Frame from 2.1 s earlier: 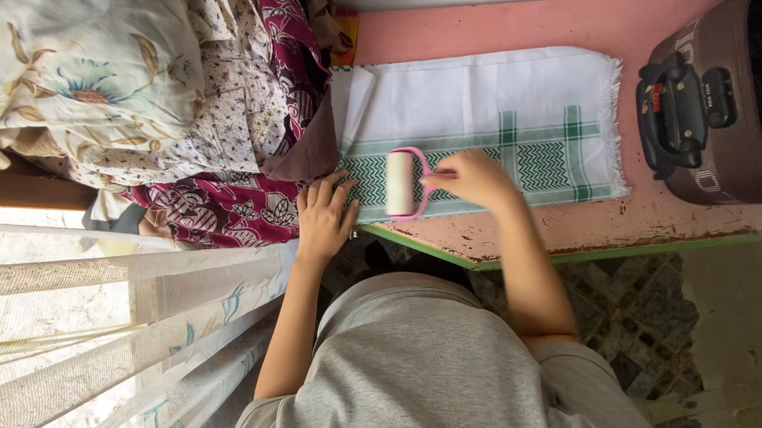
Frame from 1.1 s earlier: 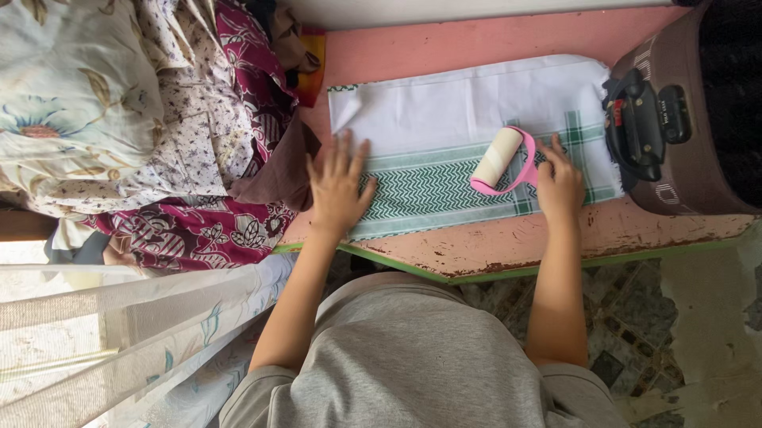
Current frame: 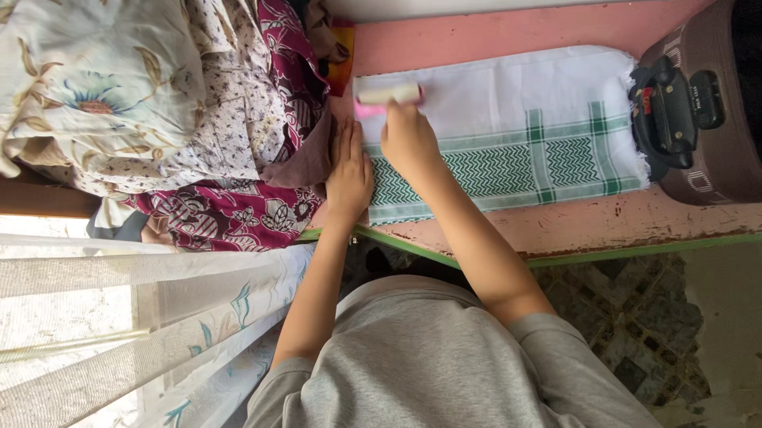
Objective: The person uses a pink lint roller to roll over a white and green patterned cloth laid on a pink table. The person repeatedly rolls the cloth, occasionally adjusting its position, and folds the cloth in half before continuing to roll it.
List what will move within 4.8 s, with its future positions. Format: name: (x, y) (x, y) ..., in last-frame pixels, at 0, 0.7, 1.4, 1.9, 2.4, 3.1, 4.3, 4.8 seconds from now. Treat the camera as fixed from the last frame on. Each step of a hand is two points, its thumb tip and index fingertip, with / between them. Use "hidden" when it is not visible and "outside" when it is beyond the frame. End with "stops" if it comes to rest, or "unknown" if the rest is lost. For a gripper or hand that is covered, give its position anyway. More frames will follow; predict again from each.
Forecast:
pink lint roller: (391, 102) (404, 111) (382, 85) (402, 194) (425, 203) (504, 183) (566, 182) (381, 203)
left hand: (364, 156)/(355, 123) (360, 156)/(355, 123) (359, 151)/(347, 122) (355, 146)/(367, 130) (377, 159)/(356, 123) (408, 201)/(394, 172) (375, 210)/(365, 211) (352, 194)/(349, 189)
right hand: (388, 123)/(390, 110) (399, 136)/(406, 111) (382, 104)/(383, 96) (401, 210)/(387, 199) (438, 212)/(427, 196) (523, 181)/(532, 180) (585, 182)/(592, 172) (396, 204)/(410, 205)

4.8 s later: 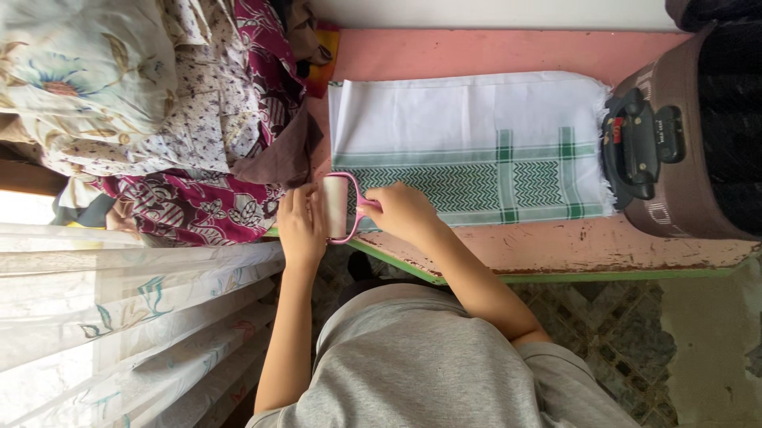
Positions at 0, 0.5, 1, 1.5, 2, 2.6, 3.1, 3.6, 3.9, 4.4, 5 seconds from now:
pink lint roller: (345, 207) (382, 219) (345, 114) (353, 105) (355, 159) (346, 108) (374, 202) (385, 136) (418, 215) (415, 122) (464, 190)
left hand: (314, 196)/(313, 191) (329, 203)/(309, 169) (330, 207)/(330, 185) (330, 205)/(323, 192) (328, 207)/(321, 174) (319, 207)/(308, 181) (328, 192)/(326, 162) (328, 194)/(328, 162) (329, 192)/(329, 159) (331, 195)/(335, 164) (333, 185)/(334, 163)
right hand: (360, 209)/(375, 211) (392, 242)/(387, 211) (343, 139)/(351, 118) (348, 120)/(351, 111) (360, 176)/(363, 169) (342, 135)/(352, 109) (377, 219)/(379, 227) (390, 165)/(395, 137) (420, 235)/(423, 238) (407, 154)/(419, 123) (485, 220)/(492, 224)

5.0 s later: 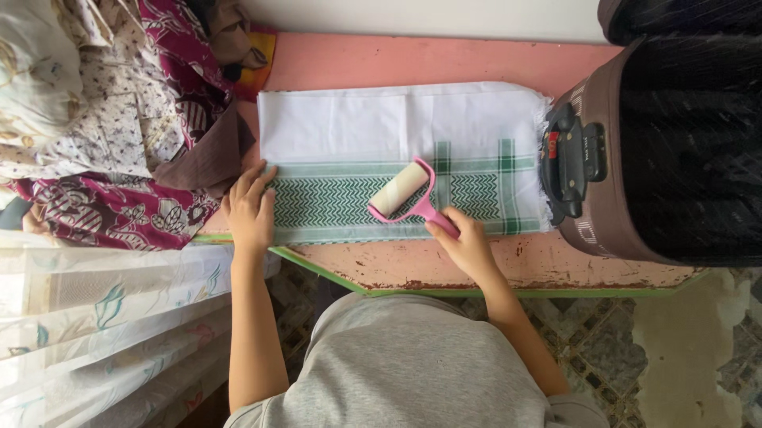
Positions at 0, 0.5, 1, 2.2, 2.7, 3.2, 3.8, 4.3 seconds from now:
pink lint roller: (407, 196) (396, 190) (395, 195) (355, 122) (399, 127) (288, 123) (410, 126) (288, 129)
left hand: (273, 192)/(274, 169) (403, 181)/(385, 172) (400, 187)/(386, 177) (267, 158)/(267, 130) (260, 153)/(262, 131) (271, 159)/(256, 127) (267, 154)/(272, 129) (251, 155)/(260, 125)
right hand: (427, 226)/(437, 230) (414, 228)/(423, 214) (412, 233)/(417, 210) (375, 147)/(368, 121) (411, 128)/(425, 130) (302, 123)/(323, 124) (422, 128)/(440, 127) (299, 130)/(320, 131)

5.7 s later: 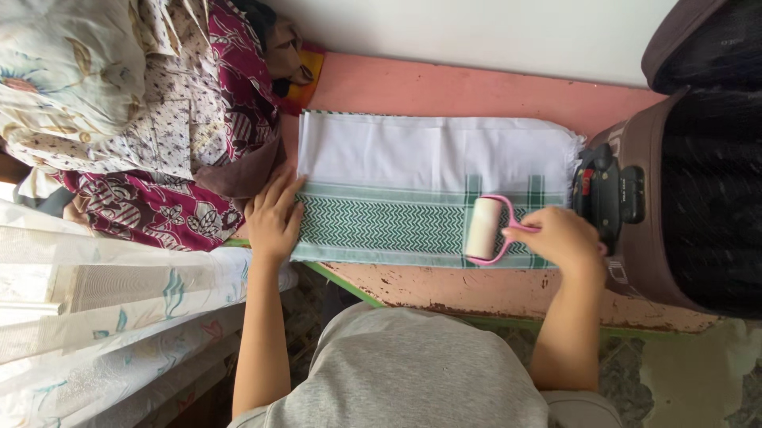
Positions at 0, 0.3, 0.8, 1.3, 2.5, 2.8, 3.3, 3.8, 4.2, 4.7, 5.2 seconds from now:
pink lint roller: (493, 229) (432, 230) (410, 247) (410, 251) (305, 187) (306, 124) (322, 233) (339, 161) (361, 218) (384, 185) (416, 164)
left hand: (302, 204)/(301, 178) (300, 208)/(300, 182) (303, 212)/(298, 182) (294, 210)/(292, 184) (295, 239)/(278, 204) (290, 240)/(274, 204) (287, 200)/(295, 182) (290, 199)/(291, 171) (290, 198)/(294, 171) (290, 196)/(295, 170) (369, 215)/(370, 183)
right hand: (501, 235)/(514, 230) (442, 234)/(453, 226) (424, 254)/(431, 254) (425, 257)/(434, 262) (305, 216)/(303, 194) (302, 150)/(306, 129) (322, 249)/(319, 241) (336, 189)/(342, 161) (361, 234)/(355, 222) (383, 210)/(389, 186) (409, 177)/(413, 170)

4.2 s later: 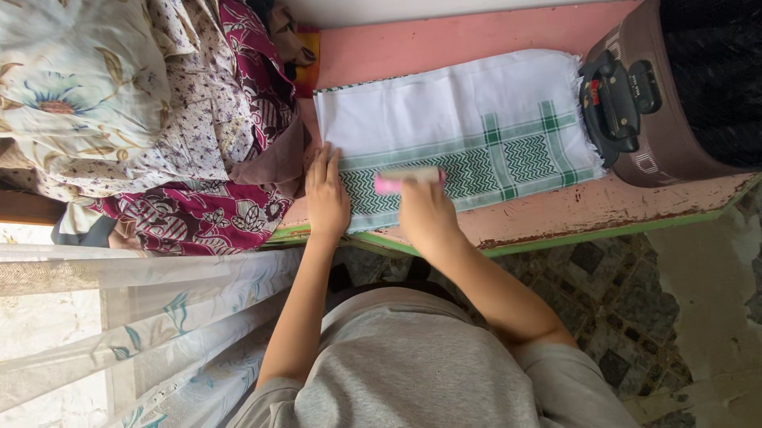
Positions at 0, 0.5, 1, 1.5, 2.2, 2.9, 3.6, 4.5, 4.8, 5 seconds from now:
pink lint roller: (411, 181) (425, 144) (451, 118) (476, 176) (492, 111) (499, 208) (470, 187) (458, 190) (492, 190) (407, 187)
white and green patterned cloth: (460, 140) (460, 140) (460, 140) (460, 140) (460, 140) (400, 162) (386, 161) stops
left hand: (335, 178)/(335, 150) (335, 176)/(335, 149) (411, 180)/(408, 147) (400, 182)/(394, 148) (358, 173)/(316, 163) (277, 198)/(249, 204) (342, 195)/(327, 166) (340, 199)/(338, 174) (346, 180)/(341, 150) (347, 174)/(334, 141)
right hand: (414, 195)/(405, 186) (429, 169)/(430, 145) (446, 133)/(449, 125) (481, 195)/(480, 181) (492, 132)/(493, 121) (515, 206)/(528, 207) (485, 181)/(494, 185) (473, 185)/(481, 186) (504, 184)/(520, 184) (430, 211)/(437, 185)

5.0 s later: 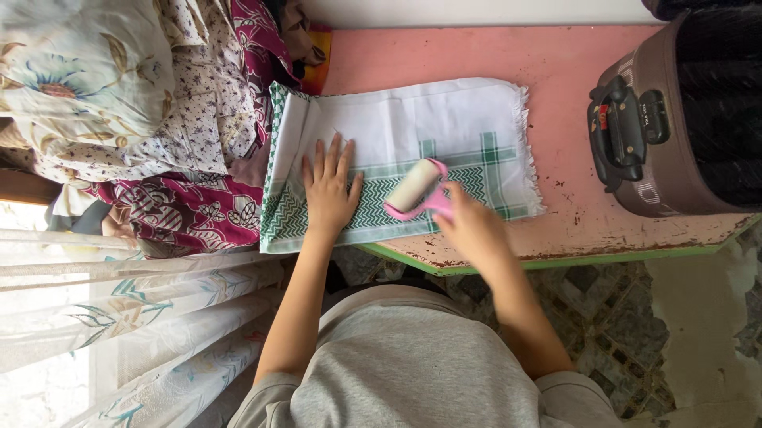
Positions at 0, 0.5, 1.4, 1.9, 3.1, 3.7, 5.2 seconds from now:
pink lint roller: (419, 191) (405, 134) (427, 113) (458, 207) (507, 101) (517, 203) (347, 219)
left hand: (360, 174)/(350, 140) (349, 173)/(350, 142) (350, 175)/(350, 142) (364, 180)/(354, 148) (426, 189)/(415, 153) (433, 192)/(418, 154) (298, 192)/(288, 165)
right hand: (440, 217)/(449, 192) (403, 152)/(405, 133) (426, 131)/(427, 112) (459, 215)/(460, 221) (506, 117)/(506, 101) (523, 211)/(525, 226) (360, 218)/(366, 212)

